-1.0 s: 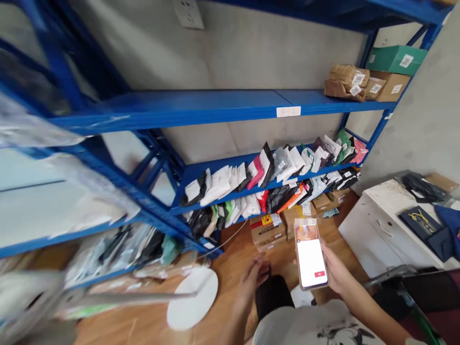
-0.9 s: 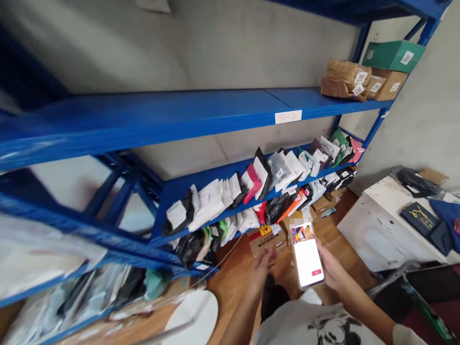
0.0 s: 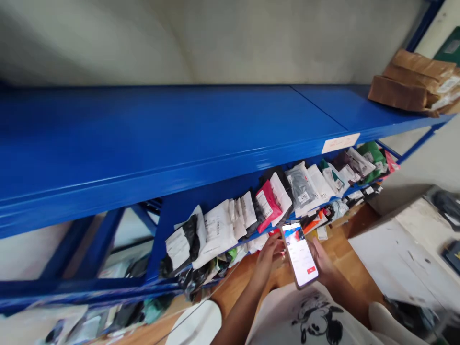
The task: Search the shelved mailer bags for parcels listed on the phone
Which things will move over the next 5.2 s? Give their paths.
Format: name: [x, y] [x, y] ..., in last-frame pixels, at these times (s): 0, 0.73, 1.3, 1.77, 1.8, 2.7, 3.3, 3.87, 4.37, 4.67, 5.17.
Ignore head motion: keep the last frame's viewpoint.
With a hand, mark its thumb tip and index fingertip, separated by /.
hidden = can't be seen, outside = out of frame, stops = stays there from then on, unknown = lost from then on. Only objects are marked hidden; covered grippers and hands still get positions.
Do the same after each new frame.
smartphone: [300, 254] [328, 224] [308, 229] [270, 228] [268, 228] [237, 225] [233, 225] [261, 213] [252, 224] [233, 230] [226, 231]
small white mailer bag: hidden hidden hidden [204, 213] [202, 212] [173, 215] [171, 215] [195, 214] [200, 214] stops
white labeled mailer bag: hidden hidden hidden hidden hidden hidden hidden [209, 216] [208, 215] [198, 218] [194, 219]
left hand: [278, 238]/[282, 236] [235, 229]/[237, 216] [240, 226]/[234, 216] [227, 225]/[231, 221] [225, 225]/[230, 222] [222, 224]/[227, 222] [222, 223]/[227, 223] [230, 234]/[230, 223] [218, 228]/[220, 227] [212, 229]/[214, 229] [209, 230]/[214, 229]
right hand: [311, 236]/[292, 243] [332, 202]/[312, 226] [316, 205]/[290, 224] [280, 212]/[265, 221] [276, 214]/[263, 221] [240, 214]/[234, 220] [235, 241]/[233, 219] [264, 227]/[259, 208] [255, 232]/[249, 217] [237, 231]/[234, 224] [227, 231]/[227, 224]

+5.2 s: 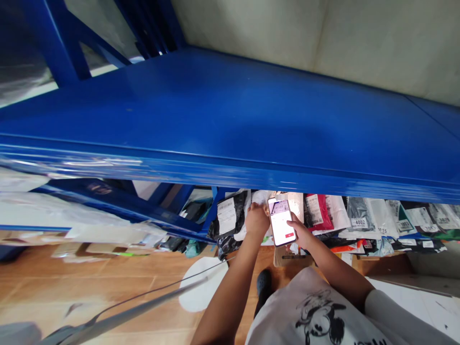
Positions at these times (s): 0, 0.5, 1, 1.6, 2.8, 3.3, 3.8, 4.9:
smartphone: [281, 221] [281, 221] [286, 223] [319, 229] [299, 246] [280, 232] [275, 224] [269, 226]
white labeled mailer bag: [263, 199] [262, 199] [266, 200] [275, 205] [279, 219] [279, 208] stops
white plastic mailer bag: hidden hidden hidden [265, 199] [267, 202] [264, 197] [261, 196] [255, 198]
left hand: [264, 212]/[266, 211] [264, 212]/[266, 211] [264, 211]/[265, 210] [264, 213]/[265, 207] [274, 218]/[273, 206] [261, 210]/[265, 203] stops
right hand: [285, 223]/[281, 214] [285, 223]/[281, 214] [292, 243]/[283, 214] [322, 253]/[316, 218] [300, 265]/[302, 232] [284, 239]/[281, 222] [278, 228]/[275, 217] [264, 250]/[271, 221]

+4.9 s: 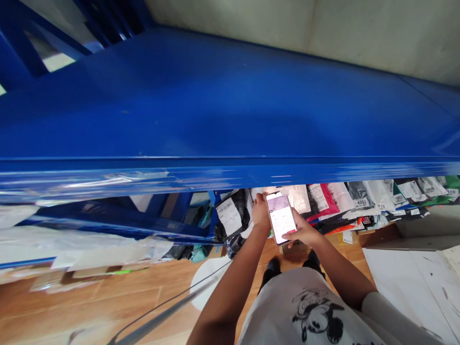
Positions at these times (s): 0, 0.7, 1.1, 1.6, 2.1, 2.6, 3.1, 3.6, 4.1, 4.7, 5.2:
smartphone: [281, 218] [282, 218] [281, 218] [281, 220] [285, 221] [307, 224] [321, 223] [316, 222] [315, 225] [307, 222] [282, 212]
white plastic mailer bag: [261, 193] [259, 193] [260, 193] [260, 193] [263, 193] [282, 205] [287, 206] stops
white printed mailer bag: hidden hidden hidden hidden hidden [261, 196] [267, 198] [268, 197] [270, 195] [265, 195] [263, 193]
left hand: [270, 202]/[269, 198] [269, 202]/[268, 197] [269, 202]/[267, 196] [270, 202]/[268, 195] [268, 202]/[267, 196] [267, 206]/[268, 196] [269, 210]/[272, 197] [271, 210]/[280, 199] [280, 203]/[276, 206] [269, 203]/[267, 206] [266, 204]/[267, 207]
right hand: [281, 240]/[281, 212] [281, 241]/[280, 212] [280, 242]/[281, 213] [280, 242]/[281, 212] [286, 247]/[285, 212] [307, 244]/[308, 212] [320, 243]/[321, 212] [316, 245]/[320, 211] [316, 246]/[316, 214] [308, 235]/[305, 211] [285, 214]/[283, 204]

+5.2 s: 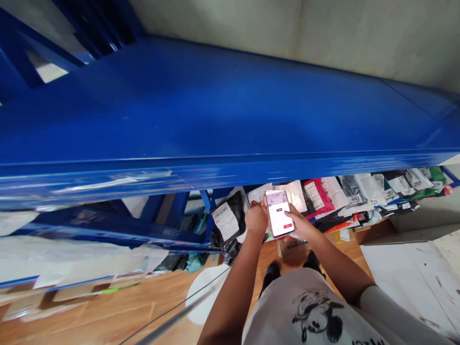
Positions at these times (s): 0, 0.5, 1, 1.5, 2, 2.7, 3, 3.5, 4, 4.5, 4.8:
smartphone: [279, 213] [279, 213] [279, 212] [279, 213] [281, 215] [308, 225] [314, 224] [321, 219] [329, 217] [325, 216] [328, 218]
white printed mailer bag: [259, 196] [259, 197] [258, 197] [257, 198] [259, 198] [278, 207] stops
left hand: [262, 206]/[263, 209] [262, 205]/[263, 209] [262, 206]/[264, 209] [262, 206]/[263, 209] [262, 207]/[264, 210] [266, 206]/[265, 208] [269, 206]/[266, 207] [281, 212]/[273, 205] [273, 210]/[271, 208] [280, 207]/[272, 211] [272, 205]/[268, 209]
right hand: [282, 214]/[279, 205] [281, 215]/[279, 205] [277, 232]/[279, 206] [277, 232]/[278, 207] [281, 236]/[279, 206] [308, 244]/[309, 212] [314, 246]/[319, 212] [324, 239]/[322, 208] [334, 233]/[325, 207] [333, 233]/[322, 205] [339, 237]/[323, 208]

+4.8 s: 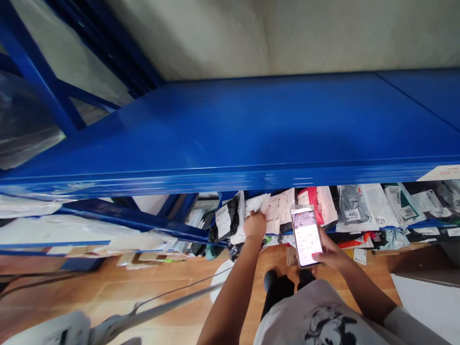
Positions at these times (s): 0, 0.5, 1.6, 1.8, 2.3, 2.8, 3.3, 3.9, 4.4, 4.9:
smartphone: [306, 236] [294, 235] [248, 228] [245, 229] [244, 230] [241, 231] [240, 234] [238, 236] [233, 238] [234, 238]
left hand: [261, 213]/[260, 216] [270, 218]/[260, 220] [242, 219]/[248, 218] [236, 219]/[244, 219] [236, 220]/[242, 220] [237, 222]/[242, 221] [235, 223]/[240, 223] stops
right hand: [311, 261]/[305, 223] [294, 255]/[296, 222] [246, 234]/[252, 219] [243, 236]/[249, 218] [239, 240]/[247, 220] [229, 252]/[246, 223] [236, 248]/[245, 224] [221, 257]/[243, 230] [215, 259]/[237, 232] [217, 261]/[239, 230]

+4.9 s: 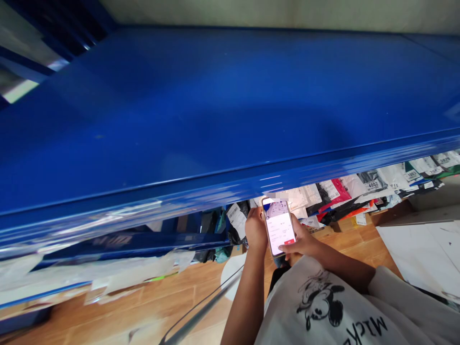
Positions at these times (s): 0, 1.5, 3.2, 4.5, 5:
smartphone: [279, 226] [295, 226] [285, 230] [242, 230] [244, 229]
left hand: [263, 214]/[267, 215] [262, 215]/[256, 214] unknown
right hand: [276, 252]/[277, 219] [301, 241]/[292, 213] [293, 253]/[281, 218] [245, 242]/[241, 222] [247, 244]/[241, 221]

